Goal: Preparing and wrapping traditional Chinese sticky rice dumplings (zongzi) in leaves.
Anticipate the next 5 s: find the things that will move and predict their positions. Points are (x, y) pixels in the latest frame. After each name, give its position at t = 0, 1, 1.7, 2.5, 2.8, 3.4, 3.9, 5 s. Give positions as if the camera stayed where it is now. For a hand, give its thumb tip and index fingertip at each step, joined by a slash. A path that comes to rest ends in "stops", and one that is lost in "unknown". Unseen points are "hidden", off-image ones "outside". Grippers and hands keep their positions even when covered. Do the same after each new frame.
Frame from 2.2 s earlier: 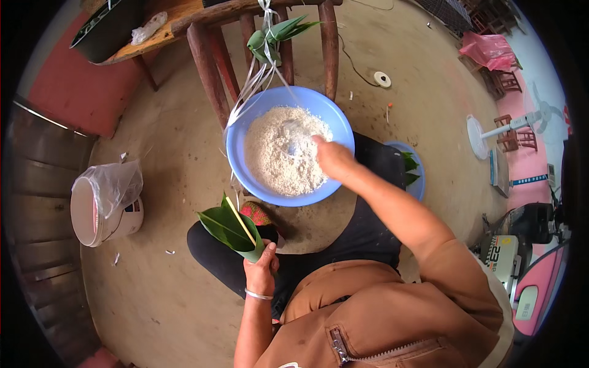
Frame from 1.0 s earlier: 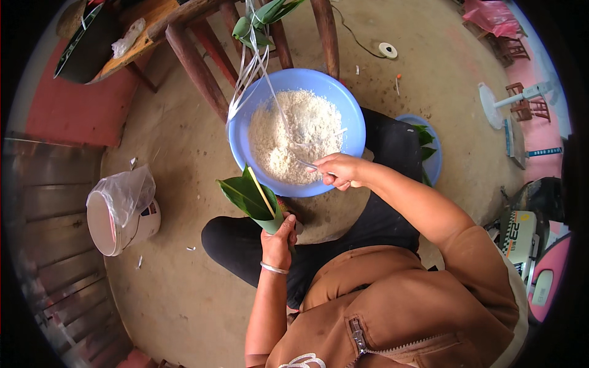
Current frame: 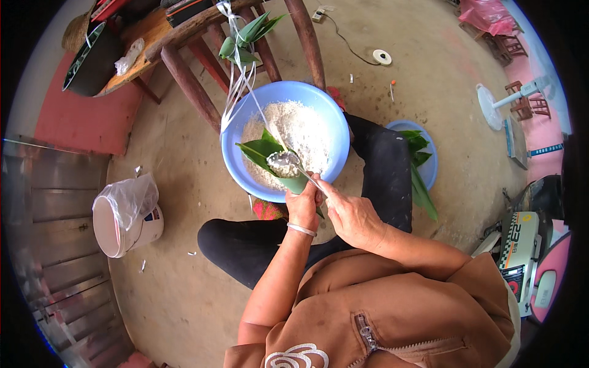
green leaf dumpling wrapper: (278, 163) (245, 191) (284, 159) (275, 155) (285, 165) (292, 167) (285, 169) (288, 174)
metal spoon: (299, 167) (307, 183) (306, 165) (331, 191) stops
wooden chopstick: (279, 138) (248, 168) (287, 131) (285, 128) (291, 135) (276, 148) (279, 168) (276, 159)
left hand: (315, 175)/(314, 178) (283, 202)/(278, 199) (323, 176)/(320, 175) (317, 183)/(312, 177) (326, 195)/(321, 188) (332, 199)/(325, 192) (327, 195)/(320, 189) (329, 203)/(321, 196)
right hand: (332, 209)/(322, 176) (324, 191)/(322, 198) (336, 200)/(337, 193) (319, 135)/(320, 133) (279, 120)/(294, 129) (256, 111)/(275, 118) (264, 147)/(283, 149) (258, 132)/(277, 138)

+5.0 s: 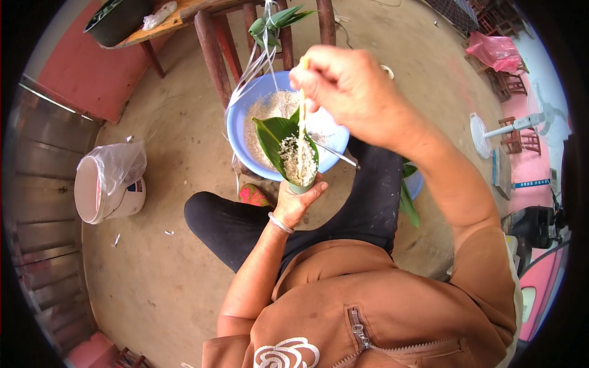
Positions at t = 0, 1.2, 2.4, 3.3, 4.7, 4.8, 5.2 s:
green leaf dumpling wrapper: (291, 152) (294, 152) (298, 163) (297, 159) (257, 152) (250, 150) (255, 151)
wooden chopstick: (302, 115) (307, 133) (306, 153) (319, 132) (323, 100) (308, 141) (303, 144)
left hand: (326, 185)/(319, 178) (329, 185)/(323, 175) (333, 194)/(325, 183) (331, 192)/(324, 182) (295, 179)/(288, 171) (291, 175)/(284, 168) (298, 180)/(291, 174)
right hand: (293, 86)/(305, 99) (305, 100)/(315, 107) (299, 115)/(313, 121) (316, 100)/(328, 106) (341, 72)/(340, 77) (327, 131)/(327, 127) (323, 167)/(315, 156)

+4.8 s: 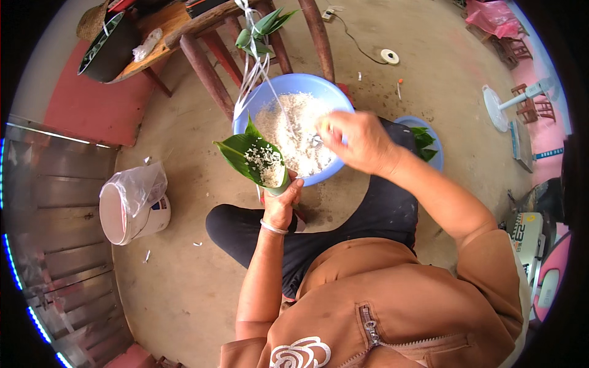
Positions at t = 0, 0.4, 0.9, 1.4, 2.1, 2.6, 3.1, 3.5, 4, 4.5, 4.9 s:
green leaf dumpling wrapper: (259, 161) (263, 161) (284, 166) (283, 164) (269, 156) (268, 158) (266, 163) (266, 165) stops
wooden chopstick: (310, 147) (309, 148) (329, 173) (329, 173) hidden hidden hidden hidden hidden hidden hidden
left hand: (302, 180)/(295, 174) (309, 185)/(301, 179) (330, 195)/(320, 186) (325, 189)/(319, 182) (323, 186)/(313, 163) (320, 182)/(314, 167) (313, 183)/(305, 167) (315, 183)/(308, 169) (314, 182)/(301, 170) (317, 183)/(299, 166) (316, 184)/(303, 170)
right hand: (327, 134)/(327, 130) (331, 169)/(323, 158) (289, 142)/(295, 145) (306, 147)/(304, 140) (292, 200)/(283, 174) (297, 199)/(287, 171) (299, 197)/(291, 172) (294, 192)/(284, 164) (301, 203)/(290, 180) (296, 193)/(286, 171) (301, 208)/(289, 185)

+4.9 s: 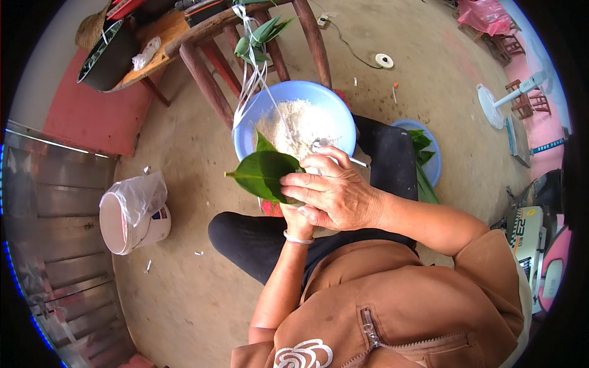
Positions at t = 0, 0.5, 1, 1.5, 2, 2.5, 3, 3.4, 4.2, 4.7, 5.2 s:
green leaf dumpling wrapper: (266, 175) (265, 183) (272, 174) (264, 173) (269, 182) (271, 183) (269, 184) (266, 188) (267, 184) (268, 180) (267, 177)
left hand: (318, 189)/(305, 176) (316, 188)/(295, 172) (321, 190)/(313, 180) (313, 187)/(305, 171) (319, 189)/(307, 179) (308, 192)/(304, 181) (291, 195)/(302, 184) (316, 195)/(299, 182) (317, 195)/(303, 183) (319, 204)/(307, 182) (322, 199)/(302, 175)
right hand: (305, 212)/(292, 191) (305, 206)/(289, 187) (309, 210)/(294, 194) (316, 203)/(300, 181) (312, 216)/(293, 195) (307, 213)/(293, 193) (301, 217)/(291, 200) (304, 212)/(293, 195) (304, 214)/(292, 197) (310, 217)/(296, 200) (312, 214)/(297, 192)

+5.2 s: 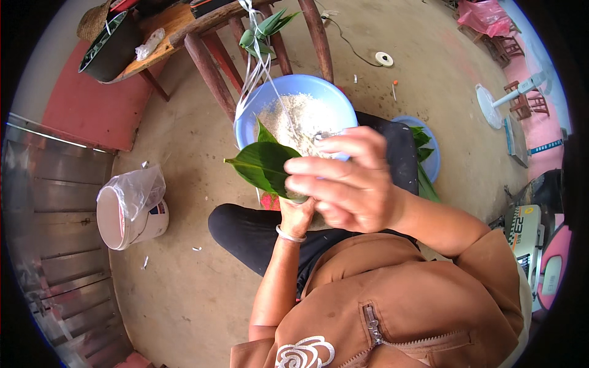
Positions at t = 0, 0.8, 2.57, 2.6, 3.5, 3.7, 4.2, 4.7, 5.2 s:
green leaf dumpling wrapper: (268, 167) (262, 181) (315, 199) (316, 201) (352, 238) (357, 244) (321, 200) (260, 144) (254, 113)
white tying string: (280, 99) (280, 99) (280, 99) (280, 99) (280, 99) (280, 99) (280, 99) (280, 99) (262, 76)
left hand: (323, 190)/(302, 166) (318, 224)/(311, 205) (307, 215)/(339, 199) (309, 214)/(339, 200) (315, 210)/(344, 203) (310, 226)/(352, 205) (319, 200)/(326, 176) (272, 140)/(270, 131) (265, 112)/(258, 108)
right hand: (318, 199)/(302, 177) (311, 167)/(286, 170) (328, 198)/(313, 190) (329, 199)/(312, 190) (355, 228)/(338, 224) (358, 234)/(345, 235) (344, 200)/(324, 197) (293, 171)/(279, 138) (260, 74)/(262, 71)

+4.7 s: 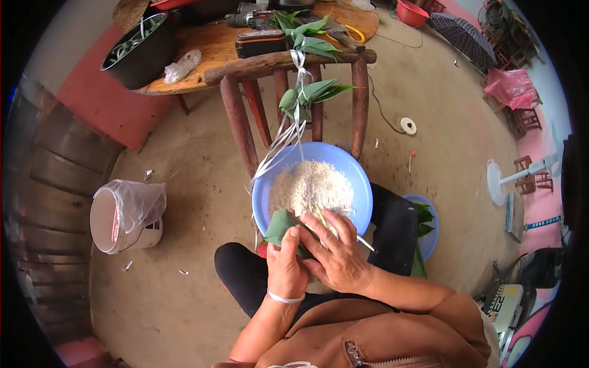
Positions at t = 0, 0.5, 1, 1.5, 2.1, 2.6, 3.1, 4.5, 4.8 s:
green leaf dumpling wrapper: (283, 229) (282, 189) (315, 120) (310, 142) (323, 125) (313, 130) (304, 127) (321, 116) (320, 113)
white tying string: (302, 156) (296, 137) (326, 152) (324, 89) (333, 155) (318, 120) (303, 142) (329, 147) (331, 137)
left hand: (295, 230)/(294, 215) (293, 193)/(286, 183) (317, 135)/(310, 105) (307, 166)/(309, 145) (324, 144)/(323, 113) (303, 146)/(313, 120) (313, 145)/(308, 122) (319, 121)/(308, 105) (318, 109)/(309, 101)
right hand: (308, 263)/(302, 230) (295, 140)/(297, 135) (338, 170)/(336, 164) (348, 108)/(354, 103) (346, 187)/(355, 182) (327, 105)/(339, 103) (325, 157)/(321, 150) (337, 171)/(335, 171) (339, 167)/(337, 170)

